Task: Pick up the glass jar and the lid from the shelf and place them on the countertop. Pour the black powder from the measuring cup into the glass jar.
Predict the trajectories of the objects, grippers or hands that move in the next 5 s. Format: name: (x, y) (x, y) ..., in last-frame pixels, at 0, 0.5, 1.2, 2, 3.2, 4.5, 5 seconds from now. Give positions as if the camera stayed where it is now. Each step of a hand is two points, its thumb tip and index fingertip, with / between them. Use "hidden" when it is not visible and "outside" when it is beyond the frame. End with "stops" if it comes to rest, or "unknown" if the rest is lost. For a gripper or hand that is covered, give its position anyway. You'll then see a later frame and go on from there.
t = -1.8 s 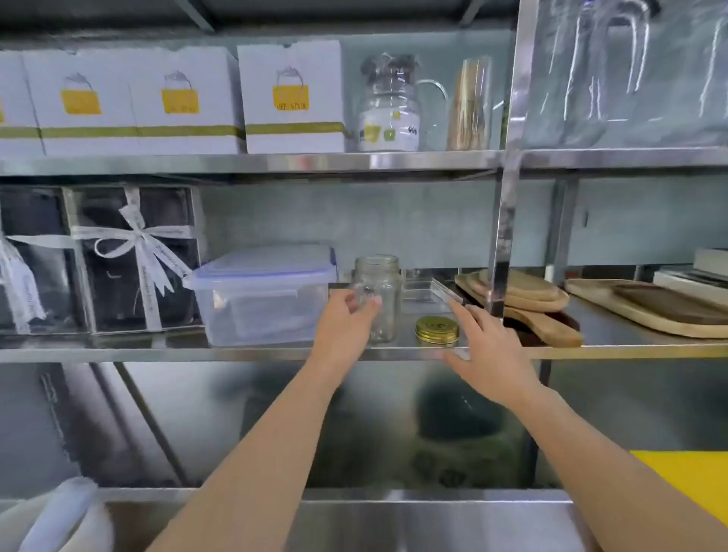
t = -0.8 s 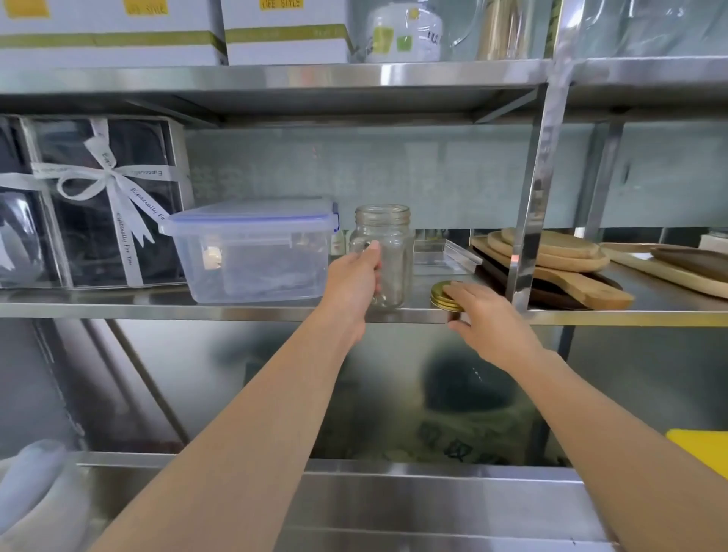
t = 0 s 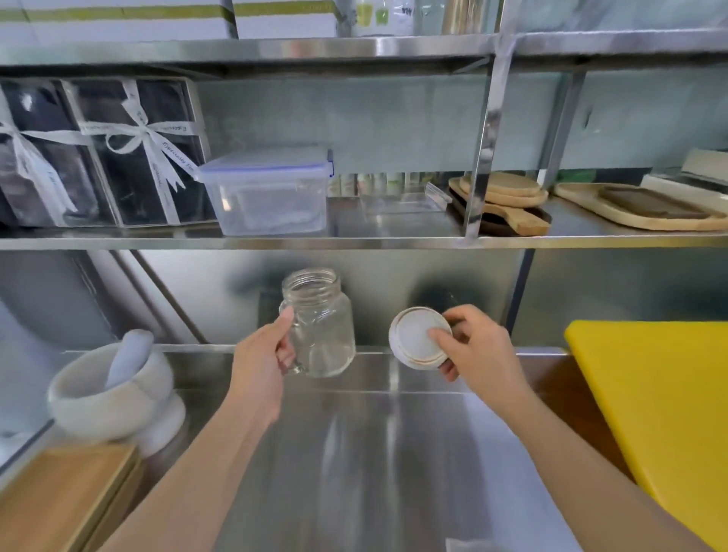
glass jar with handle: (320, 324) outside outside outside outside stops
gold metal jar lid: (420, 338) outside outside outside outside stops
translucent plastic measuring cup: (469, 545) (469, 545) (469, 545) (469, 545) outside outside outside
left hand: (292, 309)/(279, 341) (204, 537)/outside outside outside outside/(463, 546) outside outside
right hand: (434, 329)/(439, 323) outside outside outside outside outside outside

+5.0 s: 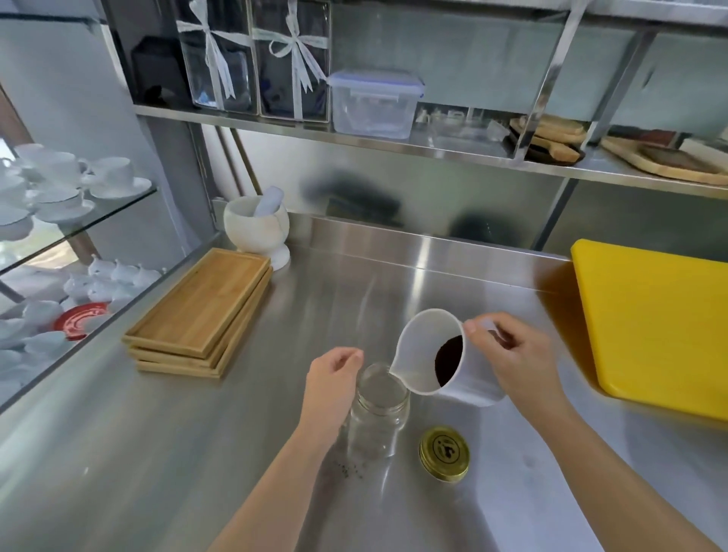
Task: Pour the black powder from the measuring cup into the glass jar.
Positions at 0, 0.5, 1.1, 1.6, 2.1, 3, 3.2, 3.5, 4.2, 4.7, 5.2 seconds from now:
translucent plastic measuring cup: (449, 359) (432, 363) (425, 356) (419, 353) (412, 353) (403, 354) (400, 354) (399, 352) stops
left hand: (359, 351)/(368, 351) (350, 373)/(345, 407) (346, 376)/(341, 421) stops
right hand: (467, 327)/(466, 334) (439, 329)/(447, 333) (421, 321)/(429, 321) (409, 322)/(419, 321) (397, 324)/(413, 322) (388, 329)/(403, 327) (382, 332)/(401, 328) (383, 335)/(401, 330) (384, 337)/(398, 329) stops

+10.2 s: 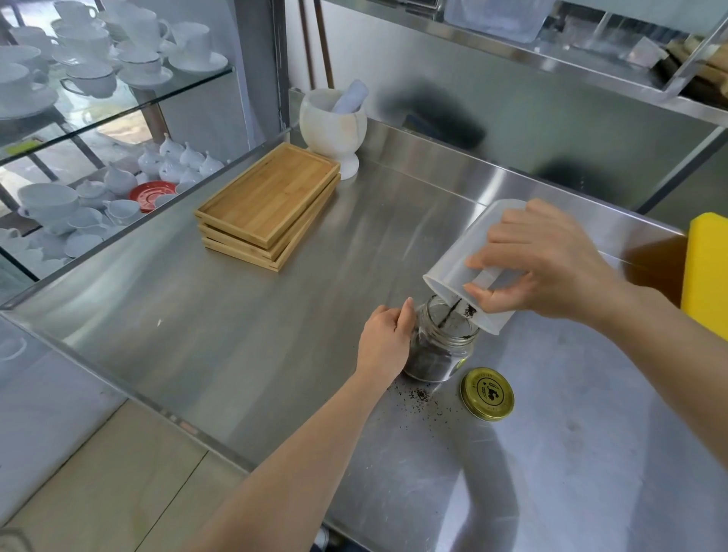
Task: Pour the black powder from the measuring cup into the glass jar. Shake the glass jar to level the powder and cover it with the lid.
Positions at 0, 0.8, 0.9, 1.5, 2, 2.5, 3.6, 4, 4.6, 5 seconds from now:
translucent plastic measuring cup: (479, 266) (478, 268) (479, 266) (481, 264) (477, 266) (484, 268) (537, 317) (545, 338) (560, 337) (560, 337)
right hand: (460, 271)/(479, 263) (457, 281)/(479, 277) (457, 279)/(479, 274) (460, 277)/(479, 272) (458, 287)/(476, 280) (466, 284)/(482, 277) (585, 303)/(572, 306) (591, 346)/(575, 350) (552, 318)/(562, 300) (435, 373)/(471, 306)

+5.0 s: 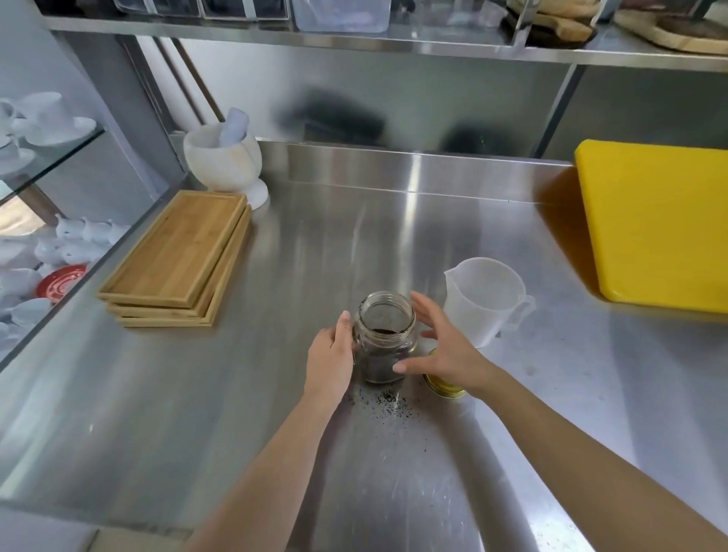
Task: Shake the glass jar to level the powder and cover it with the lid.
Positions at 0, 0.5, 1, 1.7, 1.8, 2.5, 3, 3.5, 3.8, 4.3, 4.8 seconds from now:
glass jar with handle: (386, 338) (384, 343) (392, 338) (394, 349) (388, 353) (360, 339) (384, 342) (380, 346) (368, 345) (374, 340) (378, 339)
gold metal jar lid: (444, 387) (444, 387) (444, 387) (444, 387) (444, 387) (444, 387) (444, 387) (444, 387) (444, 387) (442, 369) (442, 340)
left hand: (343, 310)/(355, 344) (354, 307)/(363, 332) (338, 288)/(343, 283) (357, 302)/(362, 333) (358, 302)/(366, 333) (327, 294)/(323, 328) (298, 278)/(308, 266) (344, 294)/(344, 337) (335, 297)/(330, 335) (343, 298)/(342, 328) (350, 295)/(358, 321)
right hand: (390, 373)/(406, 296) (372, 382)/(387, 314) (375, 378)/(399, 310) (376, 390)/(399, 320) (372, 395)/(396, 322) (349, 393)/(382, 303) (361, 383)/(390, 309) (360, 388)/(391, 313) (385, 384)/(399, 322) (418, 387)/(431, 339) (424, 357)/(433, 319)

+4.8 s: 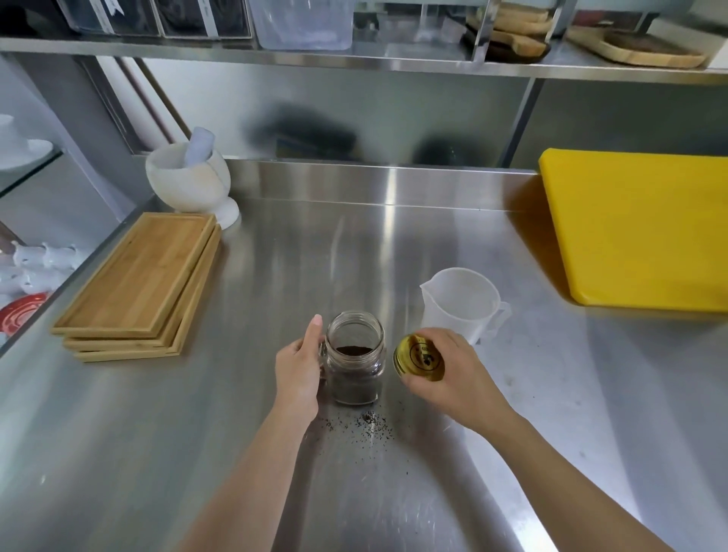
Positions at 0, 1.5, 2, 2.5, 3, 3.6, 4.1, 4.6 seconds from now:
gold metal jar lid: (417, 356) (335, 336) stops
left hand: (323, 314)/(333, 341) (326, 316)/(313, 357) (326, 316)/(317, 359) (324, 314)/(316, 361) (322, 315)/(320, 361) stops
right hand: (400, 375)/(408, 335) (355, 361)/(331, 317) (332, 354)/(341, 295) (317, 338)/(368, 304) (324, 337)/(372, 308) (327, 346)/(358, 297) (332, 350)/(359, 297) (327, 348)/(345, 290)

